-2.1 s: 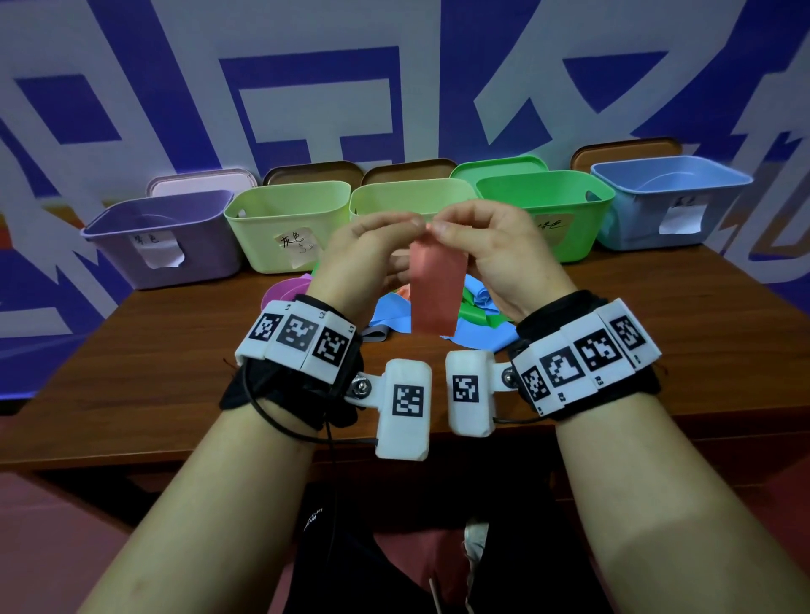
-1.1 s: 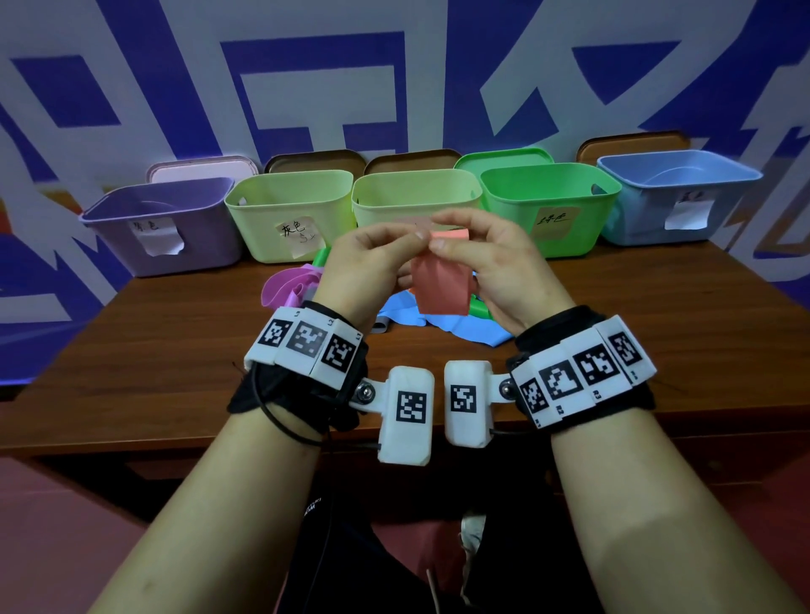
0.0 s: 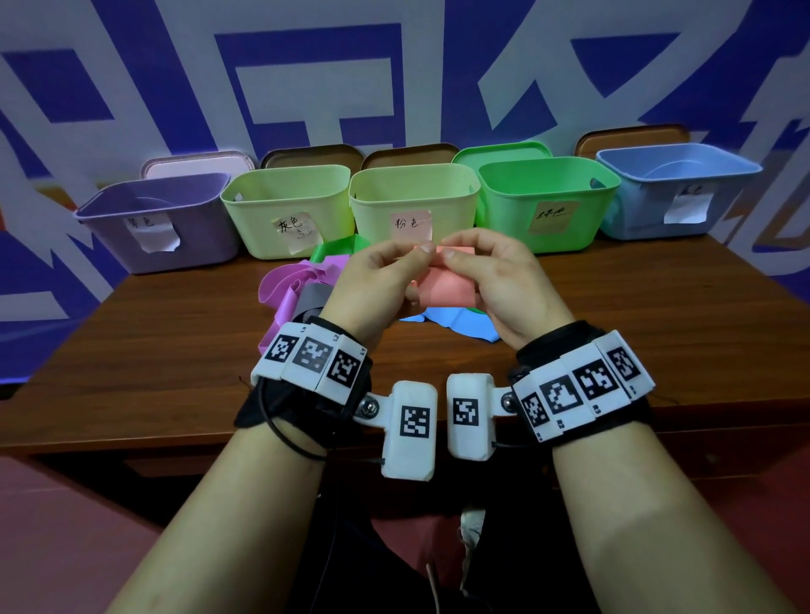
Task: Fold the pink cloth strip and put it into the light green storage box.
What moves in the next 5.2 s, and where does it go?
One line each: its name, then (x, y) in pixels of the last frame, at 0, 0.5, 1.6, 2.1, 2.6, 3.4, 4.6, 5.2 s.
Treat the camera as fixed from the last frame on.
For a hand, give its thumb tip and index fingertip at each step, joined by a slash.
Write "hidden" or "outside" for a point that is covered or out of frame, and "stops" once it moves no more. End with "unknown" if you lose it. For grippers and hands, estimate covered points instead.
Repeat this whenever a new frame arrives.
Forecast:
pink cloth strip: (447, 279) (438, 274) (428, 249) (426, 239) (426, 234) (415, 199) (384, 123) (379, 171)
left hand: (427, 249)/(438, 253) (429, 252)/(429, 247) (428, 269)/(427, 240) (432, 255)/(429, 228) (403, 213)/(407, 225) (399, 205)/(397, 204) (381, 112)/(383, 105) (361, 153)/(361, 151)
right hand: (438, 253)/(435, 249) (439, 254)/(436, 255) (442, 247)/(434, 246) (442, 237)/(433, 238) (420, 245)/(419, 220) (408, 204)/(404, 196) (385, 101)/(384, 102) (384, 152)/(378, 158)

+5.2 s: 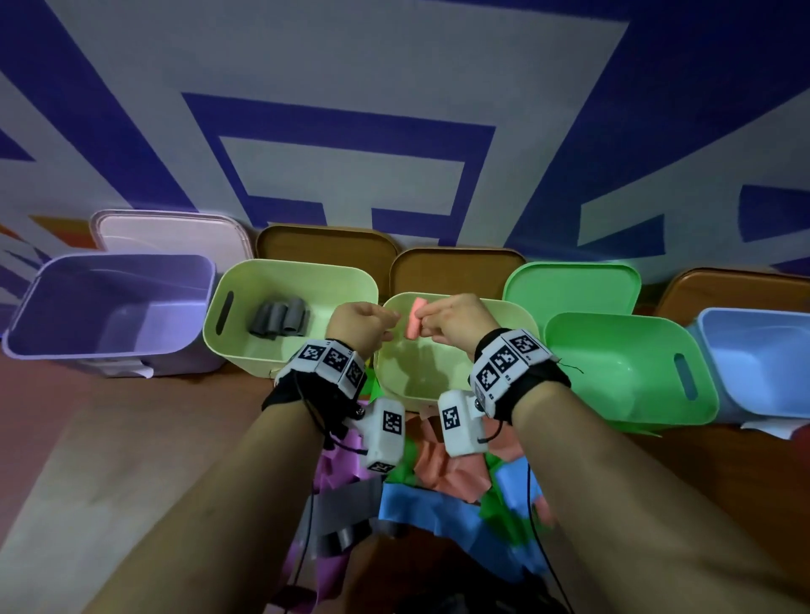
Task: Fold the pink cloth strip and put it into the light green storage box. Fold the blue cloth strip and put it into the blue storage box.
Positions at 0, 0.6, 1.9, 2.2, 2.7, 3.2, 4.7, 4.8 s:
pink cloth strip: (416, 318) (405, 341) (391, 355) (393, 353) (393, 353) (393, 353) hidden hidden
blue cloth strip: (453, 520) (453, 520) (453, 520) (453, 520) (453, 520) (453, 520) outside outside
left hand: (397, 316)/(398, 323) (380, 281)/(379, 293) (371, 274)/(372, 283) (383, 278)/(384, 290) (412, 345)/(413, 361) (415, 442)/(415, 456) outside/(441, 592) outside
right hand: (430, 327)/(418, 319) (406, 326)/(402, 331) (401, 334)/(397, 340) (412, 295)/(408, 300) (481, 334)/(473, 337) (464, 449)/(455, 449) outside outside

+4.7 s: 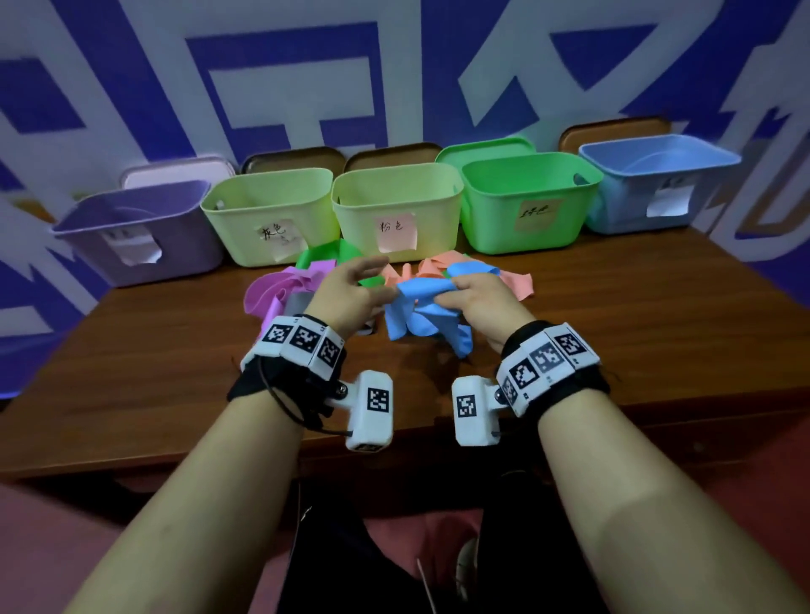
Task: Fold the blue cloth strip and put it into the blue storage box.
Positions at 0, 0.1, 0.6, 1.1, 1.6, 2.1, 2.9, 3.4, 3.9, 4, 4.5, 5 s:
blue cloth strip: (427, 311) (428, 306) (410, 323) (427, 322) (412, 314) (410, 300) (395, 306) (402, 306) (411, 298) (411, 298) (407, 287) (399, 309)
left hand: (397, 289)/(390, 262) (393, 273)/(388, 257) (391, 251)/(388, 251) (397, 242)/(394, 220) (382, 221)/(392, 233) (379, 209)/(388, 218) (363, 96)/(370, 133) (387, 143)/(392, 158) (388, 161)/(395, 182) (390, 161)/(395, 183) (384, 133)/(395, 159) (394, 126)/(394, 159)
right hand: (439, 304)/(433, 306) (436, 293)/(426, 287) (417, 263)/(410, 253) (421, 231)/(411, 220) (412, 238)/(399, 225) (410, 206)/(402, 199) (392, 106)/(380, 124) (405, 134)/(395, 163) (408, 172)/(401, 176) (410, 176)/(405, 171) (405, 142)/(401, 162) (407, 126)/(408, 171)

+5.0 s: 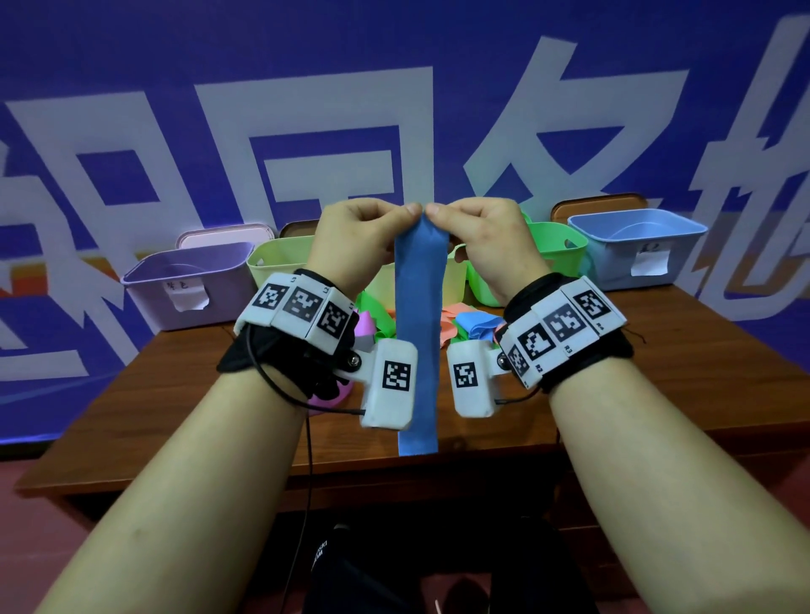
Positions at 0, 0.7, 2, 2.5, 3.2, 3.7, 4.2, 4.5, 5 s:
blue cloth strip: (419, 334) (424, 350) (433, 368) (425, 366) (418, 368) (423, 367) (421, 364) (418, 360) (414, 356)
left hand: (418, 207)/(418, 227) (418, 253)/(414, 271) (421, 257)/(425, 266) (413, 288)/(417, 282) (412, 301)/(413, 287) (408, 300)/(411, 289) (409, 297)/(411, 284) (410, 295)/(414, 290) (412, 299)/(413, 294)
right hand: (427, 206)/(427, 235) (425, 257)/(421, 265) (430, 261)/(427, 254) (421, 286)/(418, 279) (419, 296)/(416, 293) (419, 291)/(414, 291) (422, 288)/(416, 286) stops

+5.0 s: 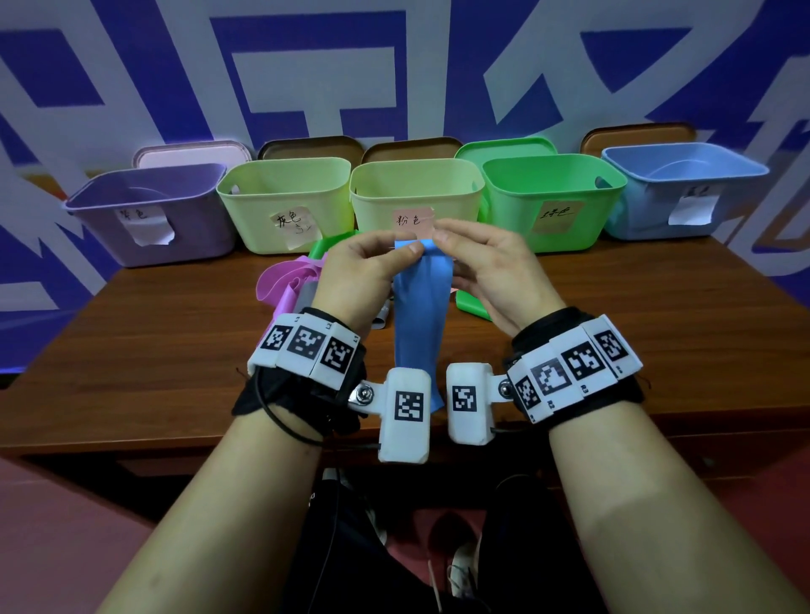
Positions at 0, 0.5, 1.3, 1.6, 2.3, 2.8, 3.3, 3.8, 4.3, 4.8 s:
blue cloth strip: (419, 322) (415, 314) (415, 304) (418, 301) (418, 301) (416, 295) (415, 288) (411, 280) (421, 267) (423, 262)
left hand: (418, 249)/(421, 243) (417, 252)/(417, 243) (414, 253)/(414, 242) (413, 246)/(417, 255) (419, 254)/(416, 249) (419, 258)/(415, 252) (416, 255)/(414, 252) (411, 251)/(413, 261) (406, 248)/(407, 259) (412, 261)/(405, 251)
right hand: (432, 240)/(425, 228) (431, 240)/(422, 235) (426, 245)/(416, 234) (425, 255)/(417, 230) (426, 244)/(415, 240) (427, 243)/(412, 250) (427, 237)/(414, 240) (421, 250)/(415, 233) (422, 270)/(413, 243) (428, 255)/(419, 257)

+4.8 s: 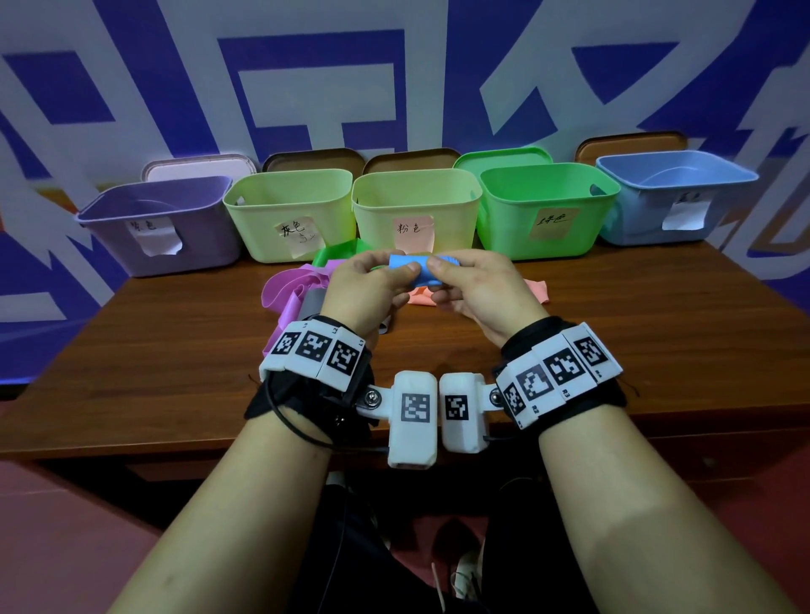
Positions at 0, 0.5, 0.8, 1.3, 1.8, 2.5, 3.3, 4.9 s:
blue cloth strip: (423, 267) (436, 249) (447, 235) (439, 208) (408, 208) (428, 78) outside (627, 181)
left hand: (413, 266)/(406, 256) (423, 253)/(416, 244) (434, 244)/(429, 232) (426, 219)/(423, 211) (399, 221)/(395, 218) (418, 87)/(417, 82) outside (606, 152)/(608, 154)
right hand: (427, 260)/(419, 262) (440, 252)/(429, 251) (450, 246)/(446, 230) (446, 214)/(442, 199) (414, 212)/(410, 206) (429, 80)/(438, 74) outside (633, 178)/(624, 181)

